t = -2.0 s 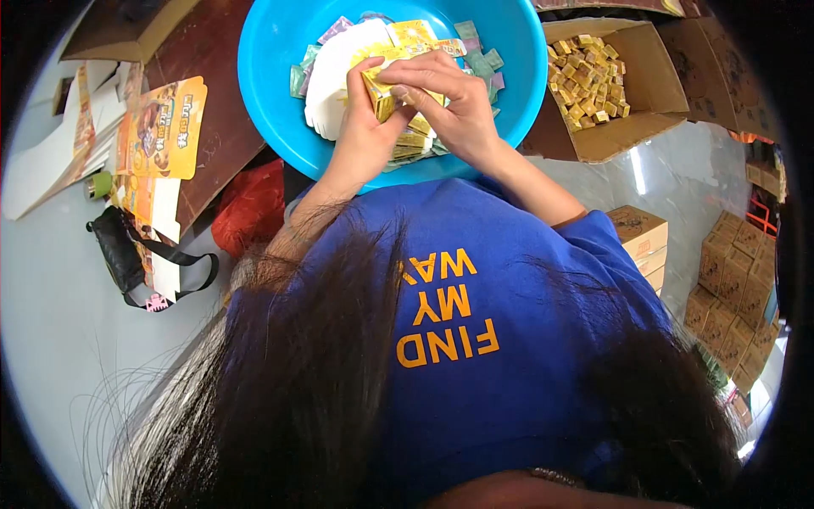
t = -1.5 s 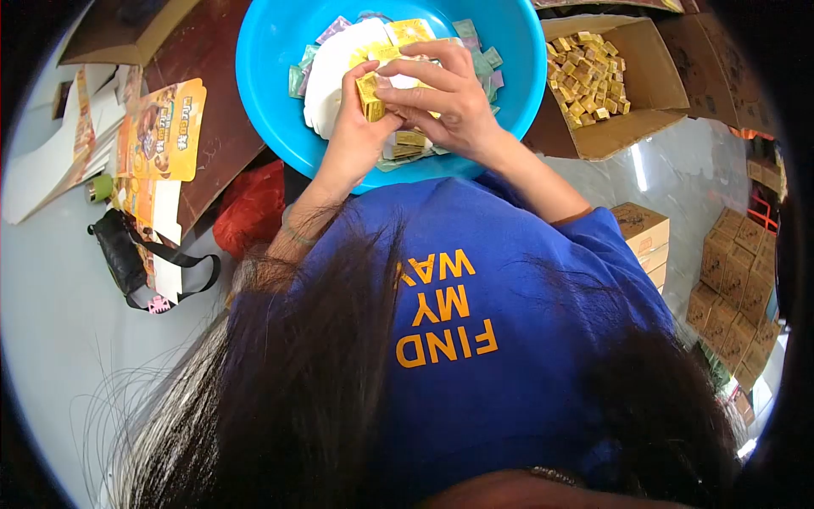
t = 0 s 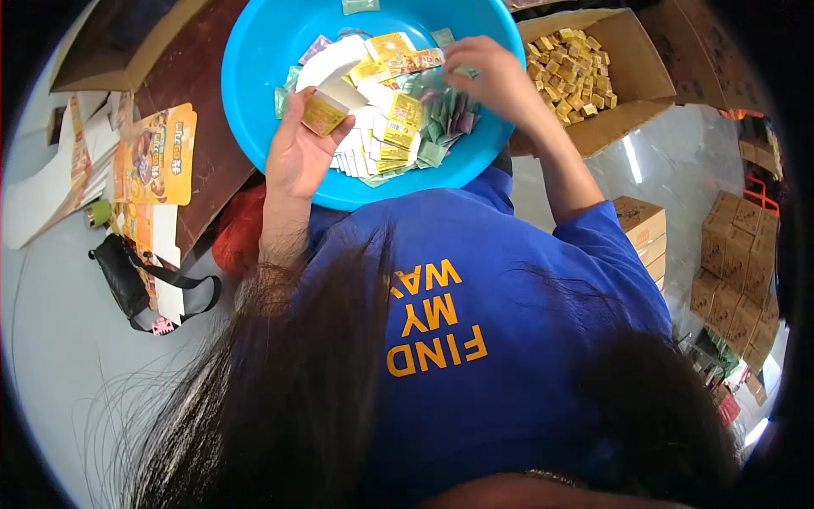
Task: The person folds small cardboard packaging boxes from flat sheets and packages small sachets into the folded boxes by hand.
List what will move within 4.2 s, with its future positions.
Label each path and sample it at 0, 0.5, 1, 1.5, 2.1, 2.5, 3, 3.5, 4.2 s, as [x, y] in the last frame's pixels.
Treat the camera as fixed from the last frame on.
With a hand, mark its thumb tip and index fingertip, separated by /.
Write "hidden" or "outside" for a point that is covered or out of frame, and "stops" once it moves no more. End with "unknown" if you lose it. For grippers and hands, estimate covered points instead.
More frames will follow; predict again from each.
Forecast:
small yellow packaging box: [326, 111] [346, 128] [346, 119] [358, 123] [344, 122] [339, 118] [341, 118] hidden hidden
left hand: [302, 96]/[317, 81] [329, 105]/[352, 89] [351, 110]/[351, 86] [359, 130]/[360, 97] [342, 124]/[351, 98] [324, 124]/[338, 87] [335, 128]/[344, 90] [322, 107]/[323, 75] [372, 142]/[373, 91]
right hand: [450, 85]/[441, 76] [366, 103]/[356, 100] [364, 111]/[350, 111] [365, 111]/[347, 109] [354, 131]/[333, 118] [354, 127]/[336, 110] [362, 127]/[350, 109] [514, 22]/outside [390, 80]/[383, 73]

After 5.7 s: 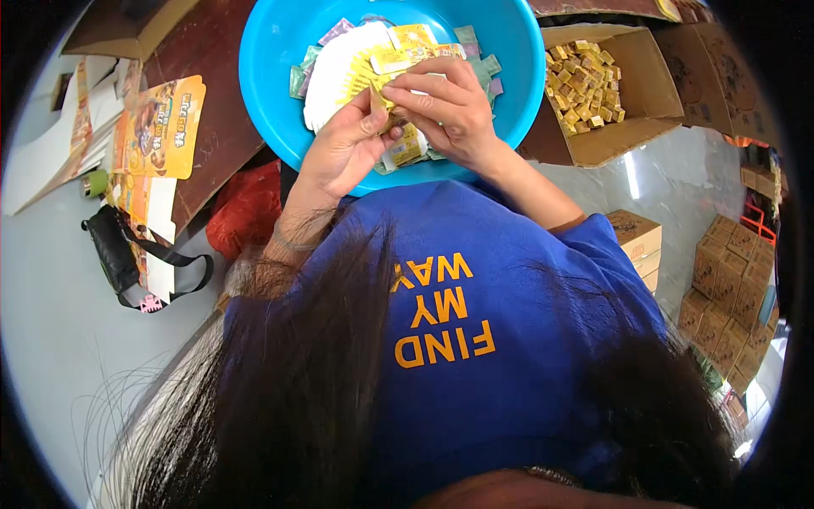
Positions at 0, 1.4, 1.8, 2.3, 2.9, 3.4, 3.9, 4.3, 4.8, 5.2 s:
small yellow packaging box: [385, 99] [387, 102] [384, 106] [376, 99] [357, 97] hidden hidden hidden hidden hidden
small yellow packaging box: [411, 37] [411, 37] [411, 37] [411, 37] [411, 37] [411, 37] [388, 66] [368, 95] [371, 118] [381, 123]
orange printed cardboard strip: [424, 55] [424, 55] [424, 55] [424, 55] [424, 55] [424, 55] [415, 14] hidden hidden hidden
left hand: [379, 111]/[393, 85] [412, 132]/[392, 84] [409, 136]/[393, 89] [385, 104]/[386, 78] [358, 108]/[363, 65] [350, 84]/[358, 60] [380, 95]/[390, 73] [379, 109]/[379, 77] [396, 140]/[397, 102] [405, 152]/[409, 105]
right hand: [403, 111]/[386, 92] [439, 95]/[435, 85] [399, 97]/[392, 88] [391, 104]/[375, 81] [377, 113]/[350, 94] [516, 30]/outside [430, 44]/[430, 32] [416, 79]/[405, 47] [405, 98]/[396, 84] [408, 84]/[400, 74]

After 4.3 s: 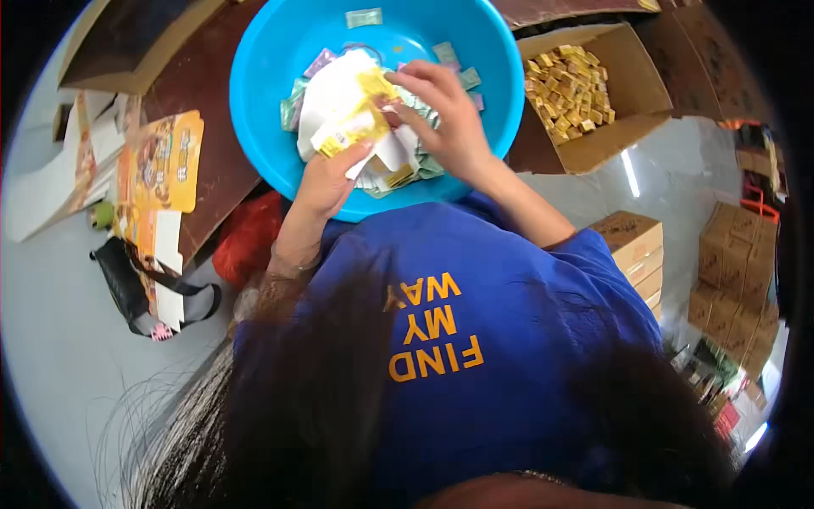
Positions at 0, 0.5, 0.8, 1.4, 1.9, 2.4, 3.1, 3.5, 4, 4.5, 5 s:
small yellow packaging box: [355, 127] [358, 151] [368, 155] [374, 139] [367, 123] [365, 130] [371, 116] [361, 116] [366, 121] [372, 128] [361, 137]
left hand: [367, 140]/[365, 108] [384, 169]/[383, 132] [394, 180]/[395, 134] [377, 146]/[363, 104] [368, 124]/[372, 92] [357, 133]/[367, 106] [366, 131]/[375, 106] [351, 130]/[353, 101] [340, 115]/[354, 100] [347, 114]/[363, 100] [375, 128]/[373, 105]
right hand: [398, 109]/[385, 79] [389, 129]/[379, 116] [390, 116]/[382, 106] [394, 118]/[382, 115] [376, 139]/[356, 123] [377, 132]/[363, 118] [379, 140]/[370, 95] [439, 73]/[425, 52] [406, 102]/[402, 93] [386, 110]/[386, 107] [376, 129]/[361, 123]

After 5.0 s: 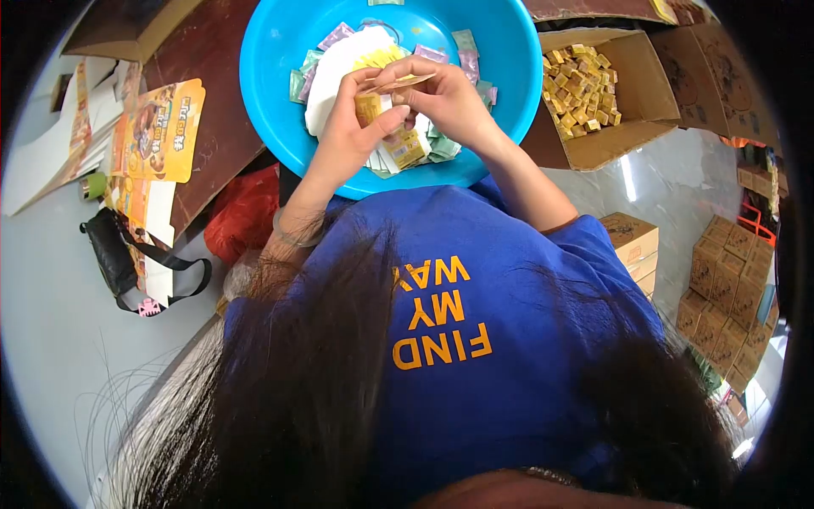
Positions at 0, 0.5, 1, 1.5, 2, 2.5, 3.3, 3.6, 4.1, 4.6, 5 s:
small yellow packaging box: hidden hidden hidden hidden hidden [370, 105] [395, 108] [383, 96] [379, 98] [391, 92] [355, 98]
left hand: [391, 101]/[389, 79] [365, 101]/[378, 85] [357, 108]/[372, 79] [368, 106]/[382, 78] [352, 100]/[341, 65] [391, 115]/[386, 81] [402, 112]/[379, 55] [391, 91]/[389, 64] [396, 117]/[379, 61] [399, 110]/[392, 66] [356, 92]/[356, 72]
right hand: [391, 103]/[377, 96] [379, 124]/[357, 106] [380, 124]/[364, 107] [389, 124]/[378, 89] [412, 126]/[389, 104] [406, 98]/[401, 95] [414, 96]/[399, 83] [400, 105]/[381, 88] [404, 101]/[392, 81] [403, 122]/[397, 69] [443, 78]/[430, 53]

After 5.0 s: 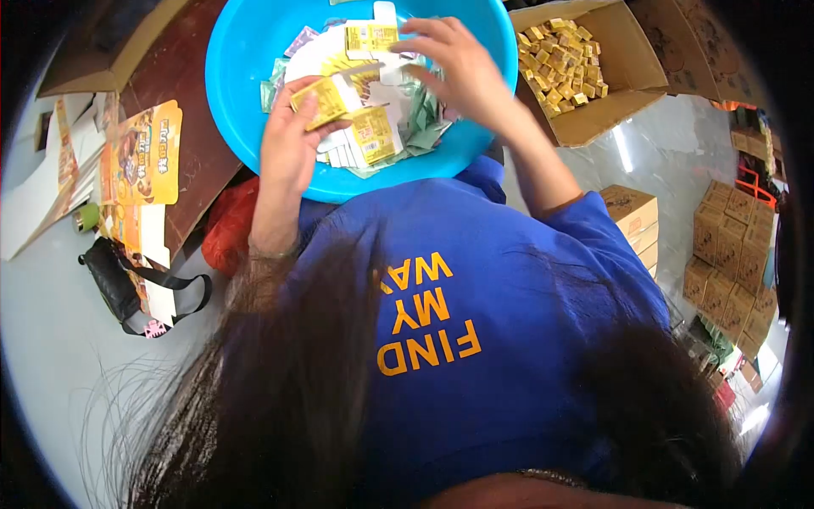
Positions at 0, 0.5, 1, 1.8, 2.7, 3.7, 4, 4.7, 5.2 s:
small yellow packaging box: [324, 102] [324, 105] [341, 117] [357, 126] [334, 122] hidden hidden hidden hidden
small yellow packaging box: [371, 41] [371, 41] [371, 41] [371, 41] [371, 41] [340, 41] [318, 64] [358, 118] [353, 118]
left hand: [323, 96]/[322, 74] [301, 85]/[321, 78] [320, 88]/[347, 78] [356, 112]/[367, 93] [326, 125]/[339, 83] [319, 98]/[334, 72] [325, 108]/[319, 78] [386, 131]/[360, 70] [378, 121]/[369, 86]
right hand: [411, 69]/[394, 45] [413, 89]/[411, 81] [356, 96]/[349, 90] [358, 107]/[341, 100] [347, 129]/[320, 115] [364, 37]/[369, 10] [361, 59]/[345, 52] [380, 102]/[361, 92] [384, 107]/[356, 96]

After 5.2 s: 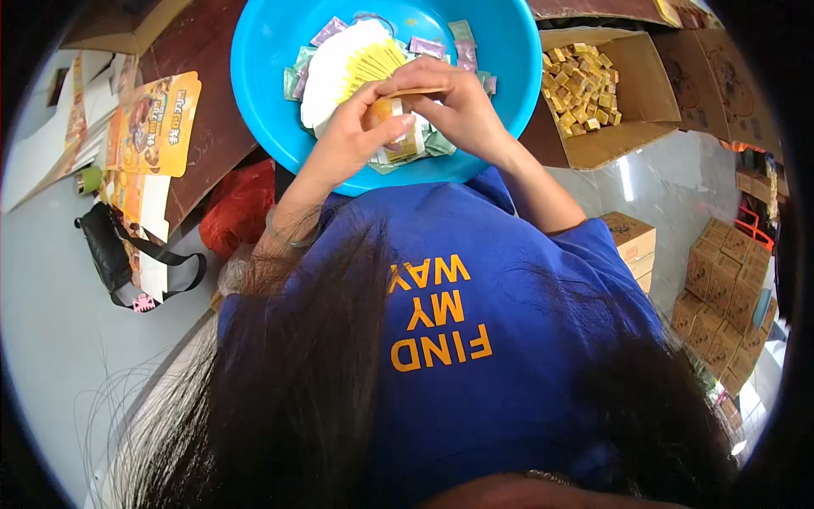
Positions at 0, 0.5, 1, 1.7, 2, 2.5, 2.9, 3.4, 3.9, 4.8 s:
small yellow packaging box: [387, 112] [377, 107] [382, 105] [356, 81] [360, 86] [350, 87] [373, 104] [380, 100] [362, 102] [614, 61]
purple sachet: [427, 47] [427, 47] [427, 47] [427, 47] [426, 46] [398, 83] hidden hidden hidden hidden
left hand: [407, 119]/[401, 84] [365, 103]/[384, 79] [370, 113]/[388, 91] [378, 95]/[358, 62] [393, 118]/[372, 73] [376, 111]/[354, 67] [379, 120]/[383, 75] [391, 110]/[389, 79] [355, 97]/[365, 67] [340, 90]/[340, 59]
right hand: [416, 107]/[391, 91] [397, 119]/[375, 94] [403, 113]/[386, 90] [379, 121]/[374, 76] [431, 49]/[431, 42] [408, 84]/[401, 80] [388, 96]/[385, 91] [389, 95]/[373, 71] [377, 102]/[351, 83] [457, 81]/[448, 45]

